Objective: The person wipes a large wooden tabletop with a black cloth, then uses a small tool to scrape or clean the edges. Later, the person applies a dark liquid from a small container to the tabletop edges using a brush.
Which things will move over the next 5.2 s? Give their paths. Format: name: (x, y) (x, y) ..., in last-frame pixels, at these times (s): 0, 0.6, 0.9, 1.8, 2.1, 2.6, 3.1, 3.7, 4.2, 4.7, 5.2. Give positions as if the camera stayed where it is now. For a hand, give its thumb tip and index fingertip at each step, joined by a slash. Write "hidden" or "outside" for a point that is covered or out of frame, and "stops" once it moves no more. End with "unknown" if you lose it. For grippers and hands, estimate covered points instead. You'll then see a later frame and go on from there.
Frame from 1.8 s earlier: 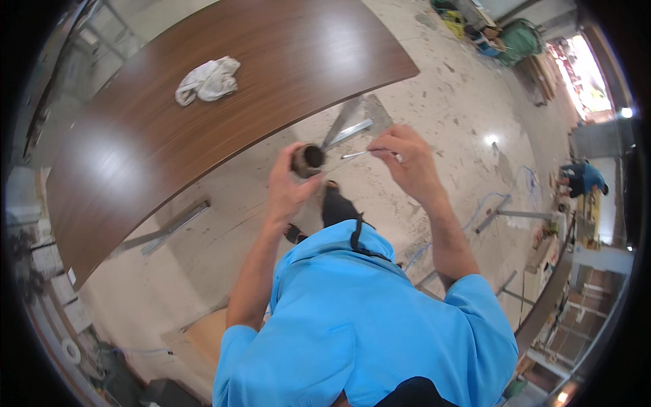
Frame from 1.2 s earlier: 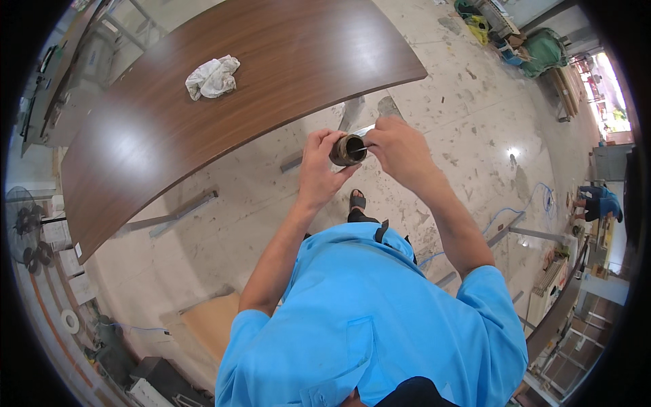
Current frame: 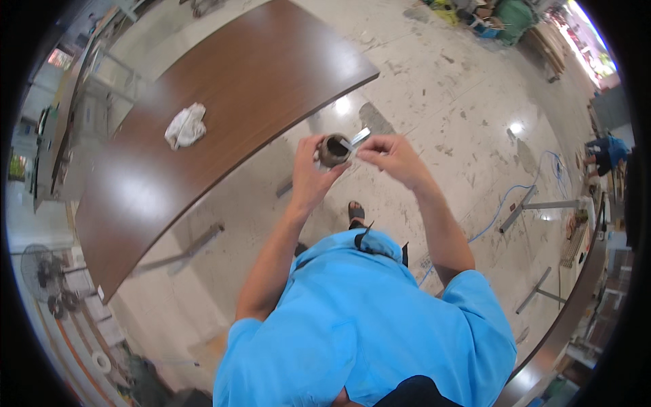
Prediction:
small glass jar of dark liquid: (335, 150) (341, 135) (349, 135) (329, 156) (327, 158) (325, 160) (315, 166) (300, 174) (291, 182) (293, 180) (286, 184)
thin white-handled brush: (351, 147) (356, 138) (393, 121) (367, 90) (367, 91) (365, 92) (353, 97) (316, 124) (335, 109) (336, 109) (315, 123)
left hand: (345, 167)/(325, 140) (352, 149)/(338, 124) (358, 150)/(345, 126) (343, 169)/(324, 144) (342, 172)/(323, 146) (339, 174)/(319, 147) (331, 179)/(308, 154) (320, 185)/(292, 163) (309, 192)/(282, 170) (311, 192)/(285, 169) (305, 194)/(276, 173)
right hand: (358, 157)/(357, 157) (366, 144)/(366, 140) (392, 127)/(390, 125) (372, 92)/(372, 90) (373, 91)/(373, 89) (366, 99)/(365, 96) (352, 109)/(352, 106) (325, 125)/(323, 123) (340, 116)/(340, 113) (333, 122)/(334, 119) (319, 131)/(318, 129)

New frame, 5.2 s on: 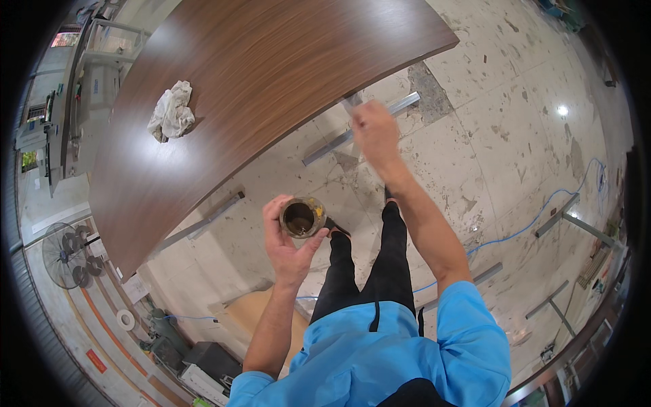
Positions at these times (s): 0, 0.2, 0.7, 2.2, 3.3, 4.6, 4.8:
small glass jar of dark liquid: (302, 217) (299, 219) (290, 224) hidden (250, 246) (295, 212) (309, 206)
thin white-handled brush: (352, 105) (354, 103) (341, 113) (302, 138) (283, 154) (388, 83) (366, 100)
left hand: (329, 232)/(288, 199) (325, 234)/(284, 202) (317, 238)/(275, 207) unknown
right hand: (357, 116)/(356, 114) (354, 117)/(354, 114) (344, 121)/(343, 115) (299, 149)/(299, 144) (281, 166)/(280, 161) (392, 98)/(393, 95) (373, 107)/(373, 103)

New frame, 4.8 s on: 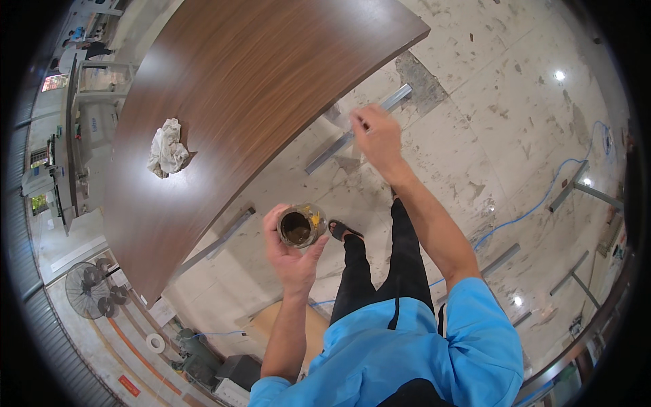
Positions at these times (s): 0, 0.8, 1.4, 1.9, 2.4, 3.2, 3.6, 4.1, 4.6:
small glass jar of dark liquid: (300, 226) (310, 217) (327, 204) (335, 200) (323, 222) (301, 246) (305, 237) (310, 222) (313, 220)
thin white-handled brush: (346, 110) (379, 75) (430, 45) (408, 55) (320, 128) (362, 103) (364, 92) (410, 56) (437, 41)
left hand: (328, 238)/(283, 209) (336, 230)/(291, 198) (353, 220)/(310, 183) (361, 217)/(317, 180) (352, 236)/(308, 205) (328, 259)/(282, 230) unknown
right hand: (353, 116)/(353, 112) (387, 83)/(387, 79) (425, 58)/(424, 56) (423, 59)/(421, 59) (338, 124)/(337, 121) (382, 98)/(382, 94) (377, 95)/(377, 92) (414, 67)/(412, 65) (437, 50)/(438, 48)

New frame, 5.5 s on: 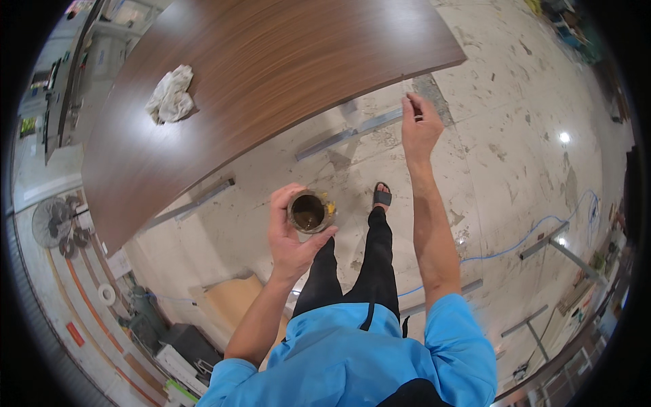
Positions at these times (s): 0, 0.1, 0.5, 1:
small glass jar of dark liquid: (311, 211) (307, 215) (278, 226) (249, 239)
thin white-handled brush: (405, 88) (376, 99) (329, 118) (258, 158)
left hand: (337, 231)/(299, 189) (333, 234)/(295, 192) (305, 243)/(264, 208) (273, 253)/(234, 224)
right hand: (401, 104)/(401, 98) (373, 113)/(372, 107) (325, 130)/(324, 125) (271, 160)/(272, 156)

